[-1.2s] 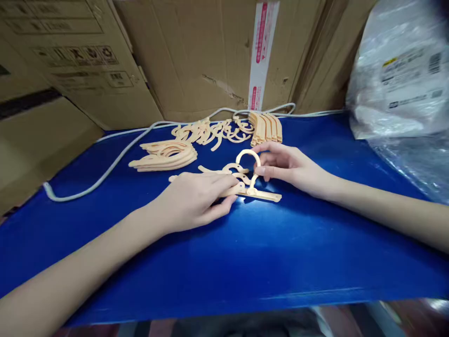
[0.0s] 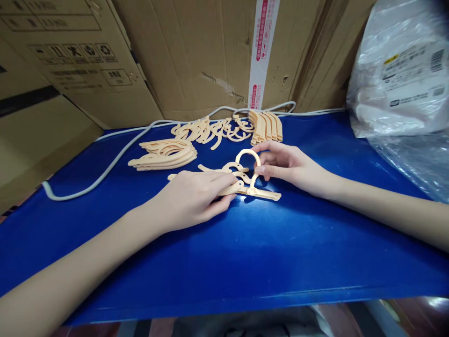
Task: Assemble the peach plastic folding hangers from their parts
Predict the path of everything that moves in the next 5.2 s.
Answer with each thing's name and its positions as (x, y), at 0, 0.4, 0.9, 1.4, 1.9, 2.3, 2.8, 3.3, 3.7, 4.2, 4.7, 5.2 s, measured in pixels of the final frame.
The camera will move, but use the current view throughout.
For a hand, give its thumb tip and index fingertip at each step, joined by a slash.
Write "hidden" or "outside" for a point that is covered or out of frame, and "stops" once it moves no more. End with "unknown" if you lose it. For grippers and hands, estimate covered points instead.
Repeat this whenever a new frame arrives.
peach plastic hanger hook: (257, 160) (248, 181) (246, 179) (246, 183) (245, 185) (246, 185) (245, 185) (245, 185) (245, 184) (244, 183) (242, 181) (241, 180)
right hand: (255, 172)/(250, 157) (253, 180)/(244, 170) (250, 191)/(240, 175) (251, 197)/(239, 185) (250, 196)/(246, 189) stops

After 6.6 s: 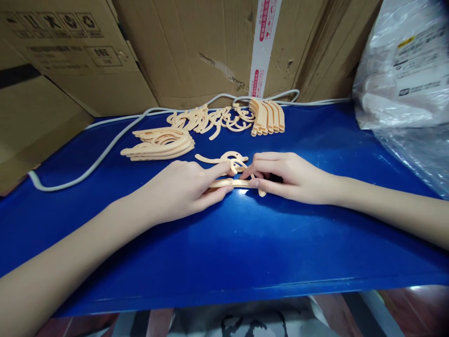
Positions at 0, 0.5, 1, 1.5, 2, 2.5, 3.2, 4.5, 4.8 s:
peach plastic hanger hook: (242, 168) (242, 169) (242, 170) (241, 170) (241, 170) (241, 170) (242, 168) (253, 152) (257, 144)
peach plastic hanger arm: (217, 183) (217, 185) (217, 185) (216, 185) (216, 186) (216, 184) (213, 181) (213, 174) (213, 173)
left hand: (227, 188)/(229, 180) (228, 190)/(227, 181) (227, 189)/(226, 182) (228, 190)/(226, 181) (227, 189)/(226, 182) (229, 187)/(225, 180) (230, 185)/(200, 194) (227, 180)/(200, 185) (224, 177)/(200, 186)
right hand: (251, 185)/(246, 186) (251, 184)/(246, 185) (251, 184)/(246, 185) (251, 185)/(245, 185) (251, 185)/(244, 185) (251, 185)/(244, 184) (251, 183)/(251, 185) (258, 163)/(255, 164) (260, 152)/(259, 150)

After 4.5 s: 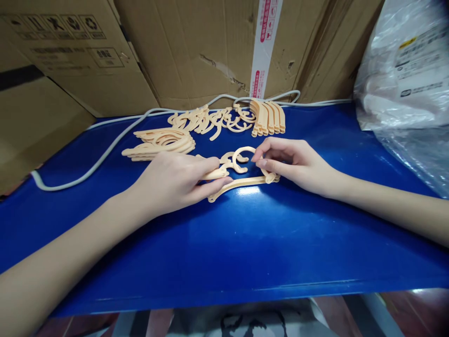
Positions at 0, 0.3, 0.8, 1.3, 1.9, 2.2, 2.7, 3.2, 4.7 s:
peach plastic hanger hook: (253, 153) (257, 145) (261, 141) (273, 164) (266, 142) (269, 140) (273, 137) (272, 141) (264, 145)
peach plastic hanger arm: (213, 174) (213, 174) (212, 171) (212, 172) (218, 176) (225, 174) (226, 172) (232, 171) (187, 153)
left hand: (226, 181)/(200, 186) (224, 178)/(199, 187) (222, 174)/(201, 183) (224, 177)/(206, 182) (223, 180)/(208, 188) (230, 180)/(221, 184) (233, 179)/(223, 181) (238, 180)/(227, 177) (245, 186)/(239, 177)
right hand: (257, 163)/(255, 164) (260, 152)/(258, 151) (265, 145)/(260, 146) (260, 146)/(257, 154) (267, 143)/(254, 141) (261, 141)/(263, 144) (263, 135)/(255, 161) (256, 161)/(255, 162) (256, 168)/(262, 156)

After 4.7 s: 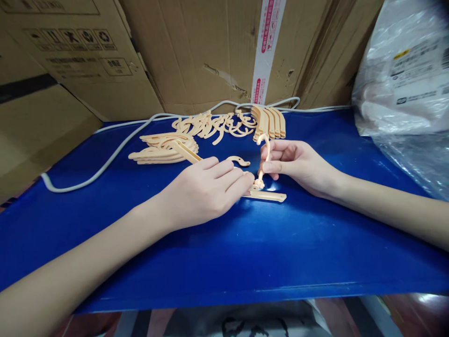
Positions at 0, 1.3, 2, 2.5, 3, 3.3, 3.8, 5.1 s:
peach plastic hanger hook: (267, 152) (273, 149) (276, 150) (277, 155) (279, 161) (278, 166) (283, 159) (275, 172)
peach plastic hanger arm: (194, 158) (192, 157) (189, 156) (188, 152) (187, 154) (191, 157) (182, 147) (196, 126)
left hand: (249, 190)/(243, 181) (238, 182)/(244, 178) (237, 182)/(242, 176) (240, 180)/(243, 173) (239, 181)/(242, 176) (239, 183)/(238, 186) (242, 177)/(238, 173) (216, 130)/(211, 126)
right hand: (259, 173)/(264, 162) (257, 172)/(271, 162) (257, 175)/(270, 166) (256, 179)/(265, 170) (254, 184)/(256, 172) (255, 193)/(262, 178) (251, 185)/(266, 174) (252, 184)/(260, 182)

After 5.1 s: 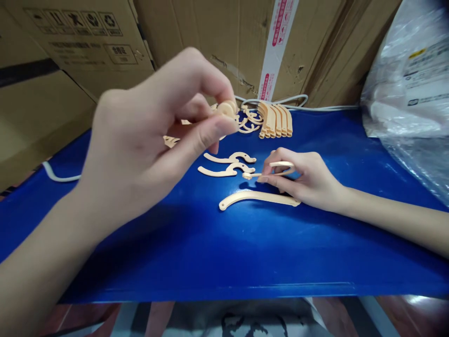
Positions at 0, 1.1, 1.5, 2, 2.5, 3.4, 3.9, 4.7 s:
peach plastic hanger hook: (284, 168) (289, 147) (286, 148) (281, 155) (282, 156) (285, 158) (285, 160) (270, 129)
peach plastic hanger arm: (210, 114) (194, 146) (199, 147) (200, 156) (196, 153) (197, 147) (199, 148) (218, 165)
left hand: (233, 118)/(225, 116) (244, 169)/(249, 160) (246, 175)/(252, 162) (253, 186)/(267, 173) (250, 185)/(254, 174) (252, 181)/(249, 172) (251, 182)/(250, 174) (242, 165)/(234, 164)
right hand: (260, 180)/(268, 178) (270, 161)/(261, 132) (269, 164)/(259, 138) (267, 173)/(261, 153) (267, 175)/(264, 157) (265, 176)/(263, 157) (263, 176)/(262, 158) (261, 199)/(254, 191)

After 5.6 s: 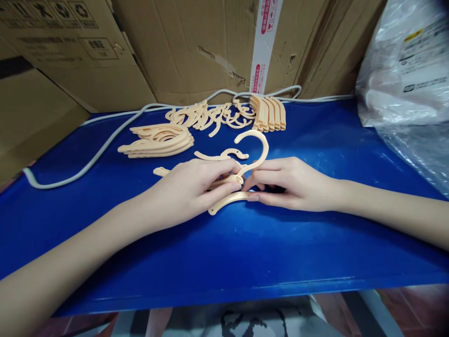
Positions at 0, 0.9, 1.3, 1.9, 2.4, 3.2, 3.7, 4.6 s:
peach plastic hanger arm: (214, 183) (204, 179) stops
left hand: (240, 184)/(235, 190) (236, 188)/(227, 193) stops
right hand: (250, 200)/(248, 196) (251, 197)/(247, 194) (250, 212)/(247, 196) (250, 200)/(246, 194) stops

